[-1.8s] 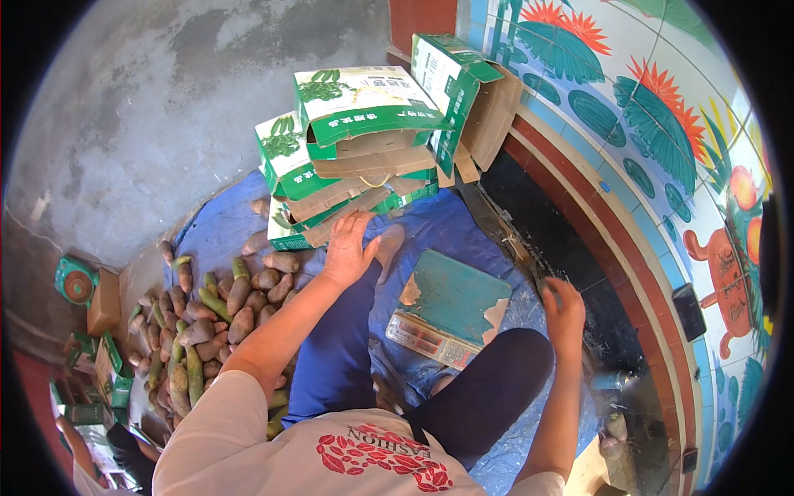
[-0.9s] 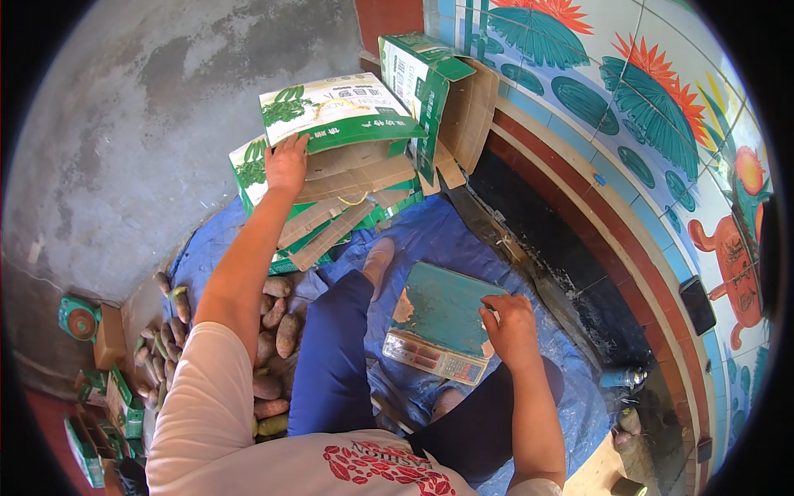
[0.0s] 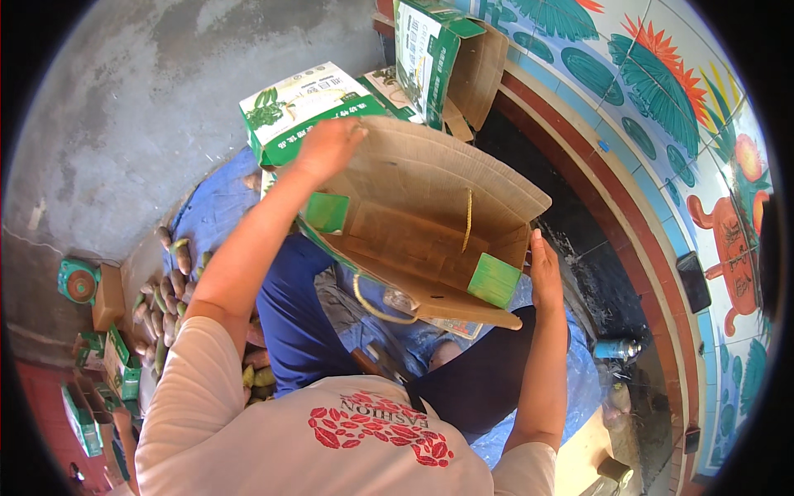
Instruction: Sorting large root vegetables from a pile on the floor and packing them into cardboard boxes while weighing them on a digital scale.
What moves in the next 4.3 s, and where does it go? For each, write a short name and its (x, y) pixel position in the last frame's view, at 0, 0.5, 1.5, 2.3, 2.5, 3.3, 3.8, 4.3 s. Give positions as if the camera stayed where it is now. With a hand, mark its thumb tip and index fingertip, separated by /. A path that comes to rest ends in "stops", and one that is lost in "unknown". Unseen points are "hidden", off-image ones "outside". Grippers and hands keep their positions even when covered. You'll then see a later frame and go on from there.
green and white cardboard box: (422, 223) (463, 251) (471, 236) (490, 238) (488, 235) (466, 232) (455, 236) (458, 237)
left hand: (365, 134)/(357, 129) (423, 184)/(417, 175) (426, 205)/(411, 194) (433, 209)/(419, 195) (427, 213)/(416, 200) (438, 219)/(426, 196) (332, 196)/(321, 177) (300, 321)/(294, 314)
right hand: (538, 232)/(520, 232) (537, 265)/(542, 256) (483, 290)/(485, 262) (481, 289)/(485, 283) (483, 285)/(485, 277) (458, 282)/(462, 277) (460, 286)/(456, 272) (474, 271)/(471, 264)

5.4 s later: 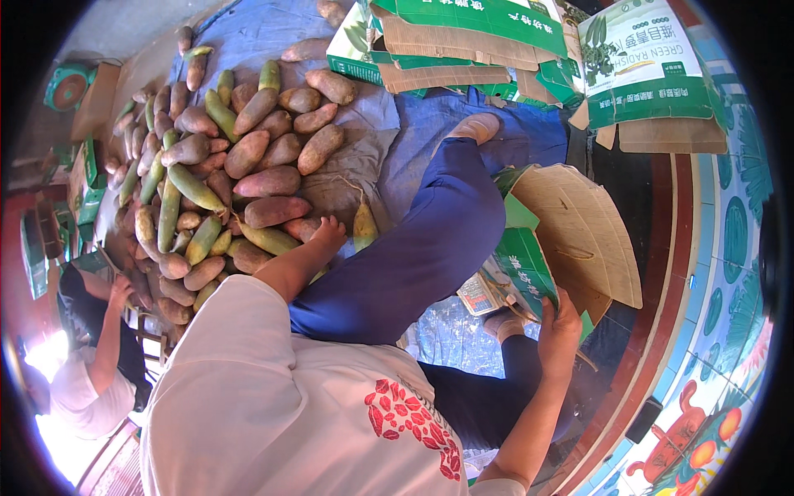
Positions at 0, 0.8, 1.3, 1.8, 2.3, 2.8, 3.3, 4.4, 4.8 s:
green and white cardboard box: (562, 250) (566, 259) (568, 260) (567, 257) (572, 264) (572, 263) (570, 262) (573, 251) (573, 249)
brownish-red radish: (305, 229) (298, 221) (299, 219) (374, 105) (611, 238) (568, 266) hidden hidden hidden
left hand: (333, 245)/(342, 235) (326, 219)/(301, 191) (327, 226)/(308, 190) (347, 120)/(325, 80) (565, 205)/(569, 136) (548, 271)/(561, 233) (566, 264)/(555, 242) (349, 232)/(359, 212) (356, 228)/(369, 215)
right hand: (547, 302)/(551, 288) (538, 293)/(541, 285) (538, 306)/(549, 293) (557, 301)/(557, 295) (553, 305)/(552, 299) (553, 305)/(552, 300) (562, 306)/(559, 303) (568, 308)/(574, 308) (568, 310)/(575, 307)

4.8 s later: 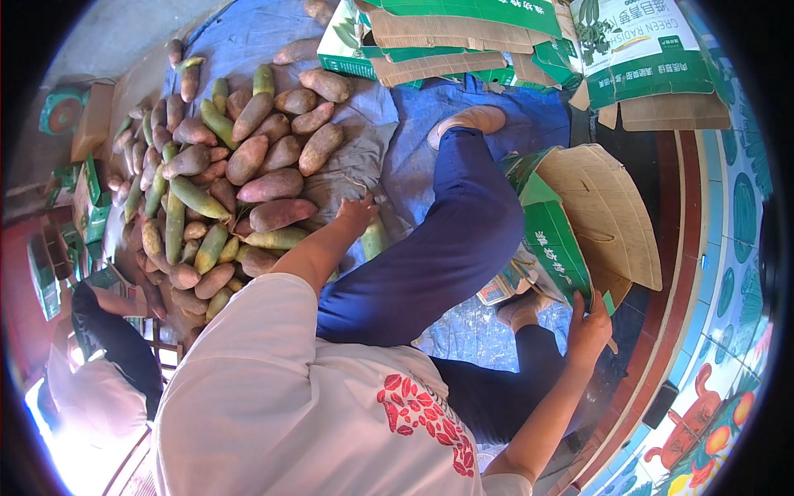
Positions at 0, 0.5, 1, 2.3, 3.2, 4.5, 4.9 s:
long pale green radish: (373, 237) (358, 240) (336, 244) (638, 215) hidden hidden hidden
left hand: (362, 224)/(373, 211) (347, 230)/(353, 214) (326, 248)/(327, 241) (595, 172)/(587, 120) (570, 232)/(567, 221) (272, 236)/(268, 205) (276, 223)/(255, 202)
right hand: (579, 295)/(587, 292) (580, 293)/(589, 289) (574, 288)/(581, 287) (554, 282)/(561, 284) (561, 281)/(563, 284) (573, 285)/(579, 279) (574, 286)/(580, 278)

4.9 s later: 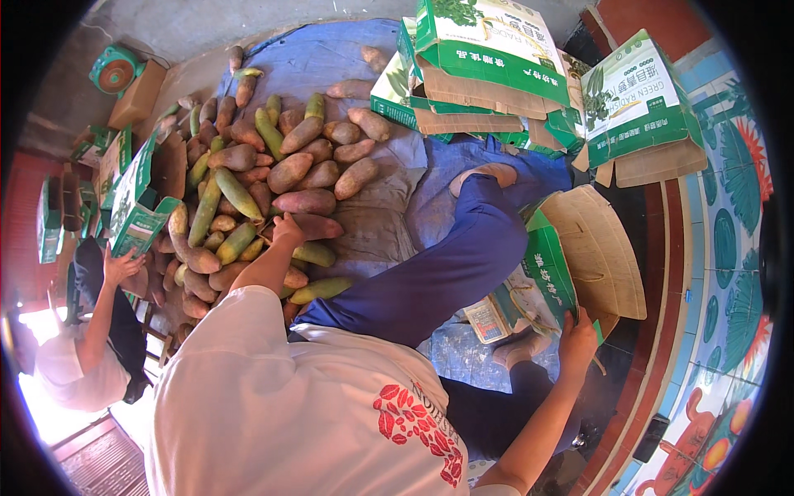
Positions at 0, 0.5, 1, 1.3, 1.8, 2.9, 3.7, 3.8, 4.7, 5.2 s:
purple-red radish: (311, 227) (314, 234) (337, 198) (453, 134) (566, 258) hidden hidden hidden hidden hidden
green radish with thin root: (311, 253) (311, 253) (311, 253) (311, 253) (311, 253) (311, 253) (311, 253) (311, 253) (307, 246) (325, 239)
left hand: (301, 237)/(285, 214) (311, 253)/(296, 225) (334, 214)/(325, 182) (428, 148)/(416, 102) (556, 261)/(574, 226) (327, 206)/(324, 198) (275, 284)/(275, 258) (271, 284)/(271, 259) (279, 263)/(279, 246) (311, 248)/(300, 237)
right hand: (569, 314)/(575, 308) (570, 312)/(576, 306) (559, 310)/(564, 312) (552, 312)/(554, 313) (542, 300)/(539, 296) (546, 301)/(551, 297) (572, 299)/(575, 296) (573, 300)/(577, 296) (575, 302)/(579, 299) (567, 301)/(574, 294)

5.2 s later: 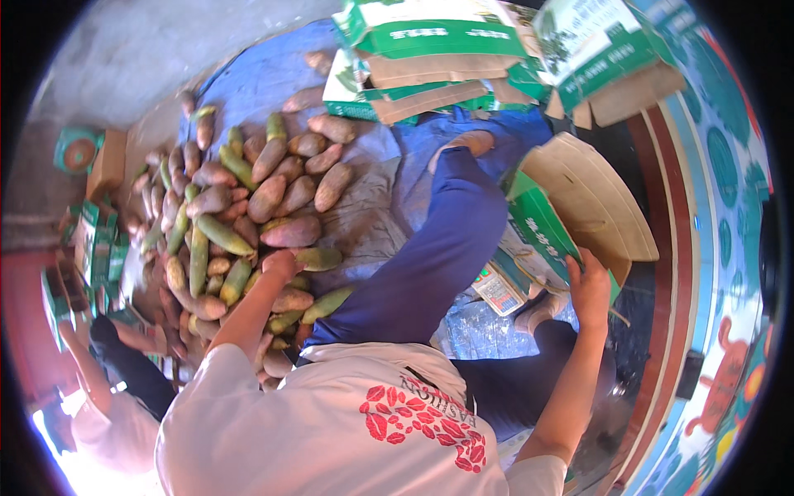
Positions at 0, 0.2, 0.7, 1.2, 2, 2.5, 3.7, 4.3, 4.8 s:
green and white cardboard box: (573, 221) (574, 228) (580, 237) (583, 240) (575, 235) (571, 219) (572, 215) (572, 215) (579, 231)
green radish with thin root: (313, 259) (319, 254) (413, 135) (583, 237) hidden hidden hidden hidden (550, 242)
curved green radish: (328, 304) (328, 304) (328, 304) (328, 304) (328, 304) (328, 304) (342, 305) (333, 268) (342, 200)
left hand: (307, 267)/(294, 259) (307, 254)/(295, 252) (333, 115)/(342, 129) (580, 198)/(573, 205) (368, 188)/(365, 184) (309, 315)/(313, 303) (334, 319)/(332, 293) (342, 272)/(322, 258) (329, 206)/(321, 197)
right hand: (571, 260)/(577, 251) (560, 264)/(567, 255) (559, 282)/(571, 277) (557, 284)/(569, 279) (561, 281)/(571, 268) (578, 263)/(582, 254) (584, 263)/(589, 254) (580, 261)/(586, 252) (559, 280)/(565, 276)

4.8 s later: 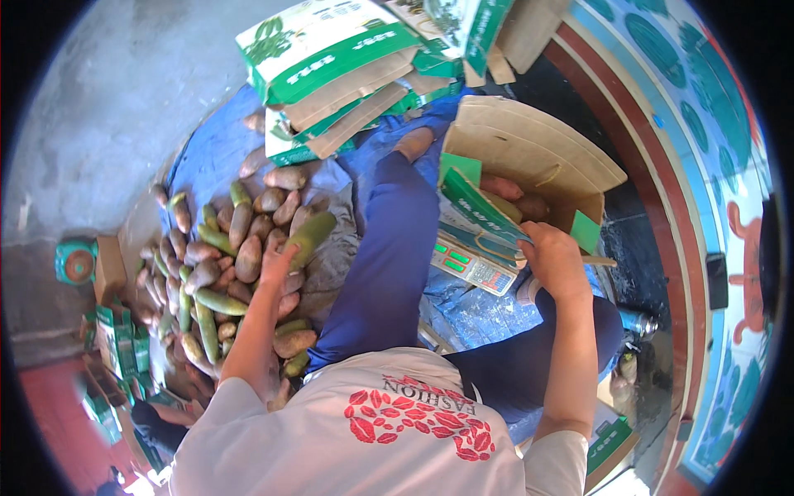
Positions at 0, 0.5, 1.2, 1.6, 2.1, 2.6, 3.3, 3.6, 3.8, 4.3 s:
curved green radish: (308, 239) (481, 155) hidden hidden hidden hidden hidden hidden hidden hidden
short yellow-green radish: (244, 339) (244, 339) (244, 339) (244, 339) (244, 339) (244, 339) (245, 341) (251, 343) (257, 325) (300, 290)
left hand: (298, 249)/(292, 243) (457, 155)/(452, 123) (355, 171)/(354, 155) (297, 290)/(292, 284) (303, 351)/(293, 336) (289, 342)/(272, 325) (263, 336)/(251, 323) (266, 340)/(259, 329) (277, 328)/(260, 315) (305, 297)/(286, 285)
right hand: (522, 242)/(527, 236) (517, 247)/(525, 241) (529, 240)/(532, 237) (537, 238)/(543, 231) (544, 226)/(550, 222) (548, 223)/(553, 221) (553, 219)/(560, 211) (553, 216)/(560, 209) (551, 217)/(557, 210) (541, 227)/(546, 217)

